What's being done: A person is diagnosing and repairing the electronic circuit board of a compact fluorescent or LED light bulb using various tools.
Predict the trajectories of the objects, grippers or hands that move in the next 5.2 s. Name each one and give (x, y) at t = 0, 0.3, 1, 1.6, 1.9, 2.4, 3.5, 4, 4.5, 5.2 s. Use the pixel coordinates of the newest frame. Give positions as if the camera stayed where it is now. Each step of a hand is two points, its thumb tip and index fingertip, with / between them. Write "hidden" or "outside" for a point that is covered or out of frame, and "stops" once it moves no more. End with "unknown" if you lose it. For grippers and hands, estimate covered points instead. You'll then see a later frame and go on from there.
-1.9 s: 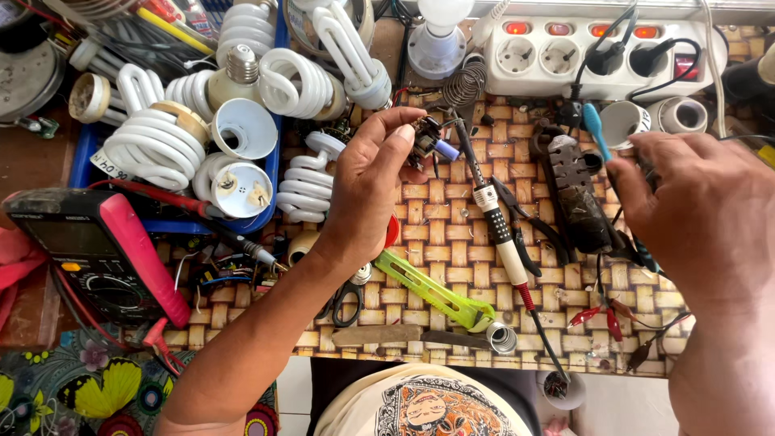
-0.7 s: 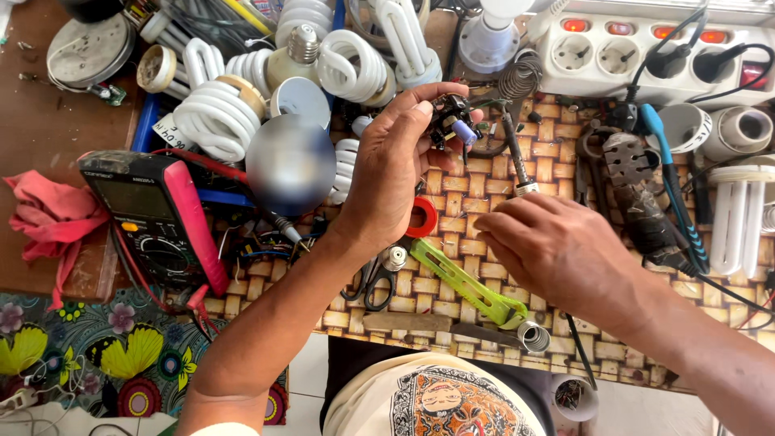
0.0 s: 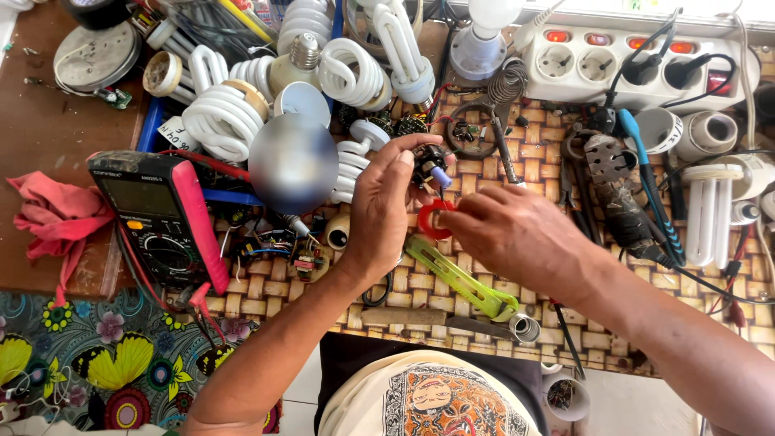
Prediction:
small round circuit board with purple capacitor: (429, 165) (413, 160) (416, 160) (431, 192) (501, 203) (486, 185) (470, 177) (494, 200) (488, 193) (423, 140)
red spool of solder wire: (437, 219) (473, 203) (695, 151) (688, 184) (619, 192) (536, 161) (525, 158) (531, 188) (537, 174) (611, 187)
left hand: (411, 156)/(441, 147) (389, 157)/(419, 139) (392, 152)/(422, 137) (419, 149)/(437, 177) (551, 200)/(550, 197) (538, 184)/(556, 137) (521, 179)/(524, 118) (541, 224)/(543, 159) (545, 206)/(533, 134) (408, 124)/(424, 120)
right hand: (460, 241)/(436, 220) (489, 223)/(474, 206) (712, 173)/(703, 147) (716, 205)/(719, 165) (631, 221)/(645, 194) (550, 200)/(558, 174) (555, 181)/(549, 184) (558, 171)/(555, 176) (591, 176)/(584, 156) (560, 169)/(560, 154)

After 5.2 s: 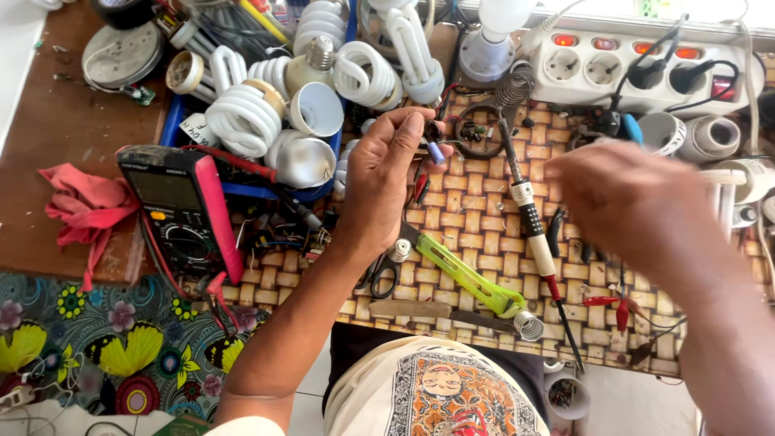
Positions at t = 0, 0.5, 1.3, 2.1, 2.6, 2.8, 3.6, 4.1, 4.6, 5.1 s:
small round circuit board with purple capacitor: (430, 137) (407, 157) (389, 138) (401, 143) (410, 142) (409, 143) (413, 140) (408, 136) (408, 136) (414, 142)
red spool of solder wire: (608, 186) (668, 197) stops
black alligator clip lead: hidden hidden hidden hidden hidden hidden (443, 183) (448, 178) (441, 171) (439, 162)
left hand: (416, 121)/(432, 117) (390, 140)/(410, 129) (367, 130)/(391, 117) (382, 136)/(406, 118) (395, 148)/(412, 119) (398, 149)/(412, 118) (388, 140)/(411, 119) (376, 136)/(405, 119) (399, 141)/(401, 130) (407, 144)/(400, 139)
right hand: (561, 166)/(562, 152) (438, 203)/(420, 201) (432, 196)/(442, 191) (463, 204)/(452, 206) (485, 201)/(460, 199) (467, 197)/(458, 191) (453, 192)/(436, 169) (462, 184)/(449, 172) (449, 175)/(443, 170) (449, 164)/(450, 156)

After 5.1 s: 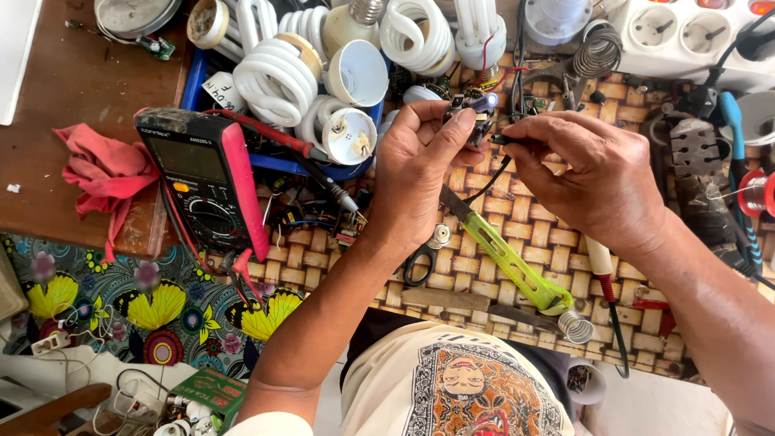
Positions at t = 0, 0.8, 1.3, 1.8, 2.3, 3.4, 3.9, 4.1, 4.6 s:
red alligator clip lead: hidden hidden hidden hidden hidden hidden (543, 100) (552, 99) (516, 108)
left hand: (466, 117)/(455, 110) (477, 126)/(456, 120) (476, 127)/(459, 115) (476, 129)/(454, 125) (482, 131)/(456, 127) (473, 126)/(454, 112) (450, 110)/(449, 95) (456, 114)/(453, 99) (468, 121)/(461, 108)
right hand: (511, 142)/(515, 134) (508, 149)/(504, 143) (500, 156)/(503, 143) (510, 147)/(508, 142) (511, 148)/(509, 144) (515, 153)/(506, 136) (545, 112)/(549, 95) (542, 110)/(547, 98) (524, 116)/(526, 99)

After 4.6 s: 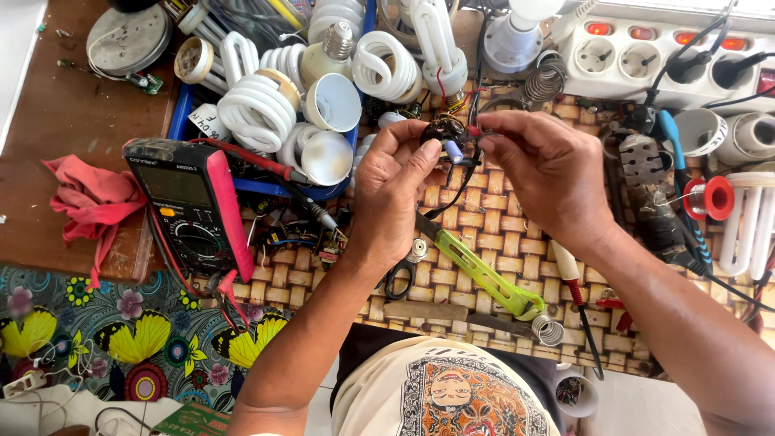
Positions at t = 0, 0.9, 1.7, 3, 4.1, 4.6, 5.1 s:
small round circuit board with purple capacitor: (446, 136) (424, 132) (453, 169) (444, 172) (442, 171) (450, 179) (450, 181)
black alligator clip lead: (432, 214) (494, 232) (477, 190) hidden hidden hidden hidden
red alligator clip lead: (475, 131) (454, 118) (473, 143) (463, 152) (478, 136) (505, 102) (503, 138)
left hand: (433, 144)/(427, 132) (412, 135)/(407, 131) (446, 181)/(447, 134) (432, 166)/(453, 151) (432, 167)/(454, 154) (438, 176)/(463, 166) (437, 178)/(463, 169)
right hand: (483, 137)/(483, 122) (485, 158)/(492, 136) (473, 162)/(480, 111) (497, 166)/(471, 166) (487, 172)/(488, 155) (494, 143)/(484, 118) (501, 144)/(529, 66)

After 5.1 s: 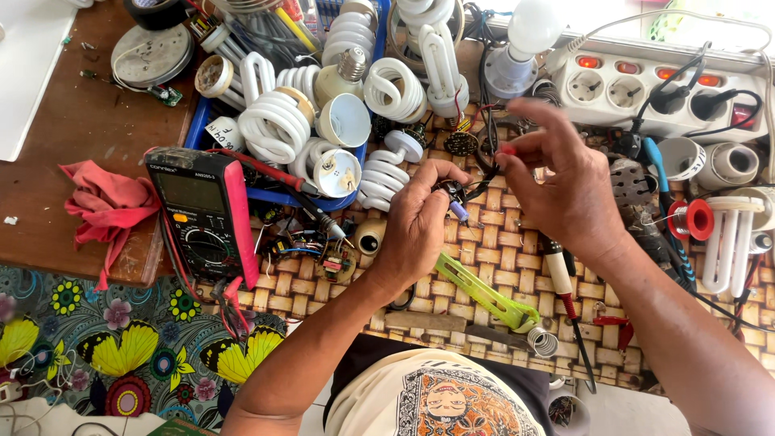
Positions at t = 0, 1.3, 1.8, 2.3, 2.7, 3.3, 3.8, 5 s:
small round circuit board with purple capacitor: (452, 196) hidden hidden hidden (434, 170) (445, 172) (448, 176) (452, 159)
black alligator clip lead: (476, 190) (488, 165) (479, 170) (478, 177) (476, 180) (473, 186) (472, 186) (476, 177)
black alligator clip lead: hidden (427, 189) (430, 208) (432, 226) (434, 243) stops
red alligator clip lead: (501, 159) (572, 123) (507, 175) (494, 183) (483, 189) (481, 160) (476, 166) (486, 155)
left hand: (439, 194)/(464, 186) (491, 211)/(504, 196) (475, 196)/(481, 189) (458, 195)/(471, 183) (427, 173)/(449, 155) (432, 168)/(443, 153) (440, 167)/(450, 155) (433, 167)/(445, 143)
right hand: (500, 164)/(526, 95) (539, 128)/(539, 123) (497, 168)/(488, 140) (509, 174)/(482, 171) (497, 181)/(476, 180) (488, 164)/(482, 144) (480, 171)/(481, 155) (496, 167)/(497, 152)

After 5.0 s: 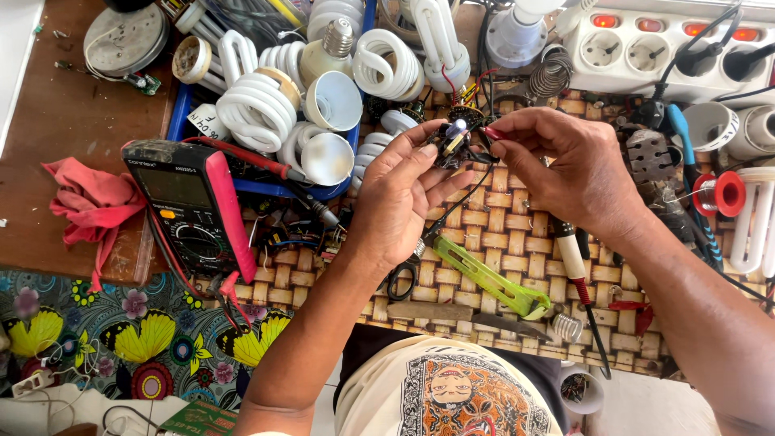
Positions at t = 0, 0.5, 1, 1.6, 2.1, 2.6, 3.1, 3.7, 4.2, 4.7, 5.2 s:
small round circuit board with purple capacitor: (453, 139) (457, 141) (462, 146) (479, 162) (480, 163) (471, 155) (454, 143) (451, 140) (445, 141) stops
black alligator clip lead: (434, 229) (434, 229) (434, 229) hidden hidden hidden (434, 231) (456, 214) (460, 190) stops
red alligator clip lead: (490, 133) (496, 134) (519, 111) (498, 139) (496, 146) (487, 135) (474, 118) (463, 110) (455, 108) stops
left hand: (432, 148)/(445, 121) (440, 147)/(441, 140) (452, 155)/(453, 118) (466, 167)/(480, 141) (465, 167)/(481, 142) (460, 161)/(473, 136) (443, 146)/(448, 121) (438, 142)/(441, 121) (429, 140)/(432, 121) stops
right hand: (501, 145)/(502, 129) (502, 145)/(501, 132) (522, 122)/(526, 113) (515, 137)/(504, 129) (530, 145)/(505, 133) (499, 140)/(502, 126) (462, 225)/(429, 213) (458, 227)/(450, 214) (471, 188)/(469, 178) stops

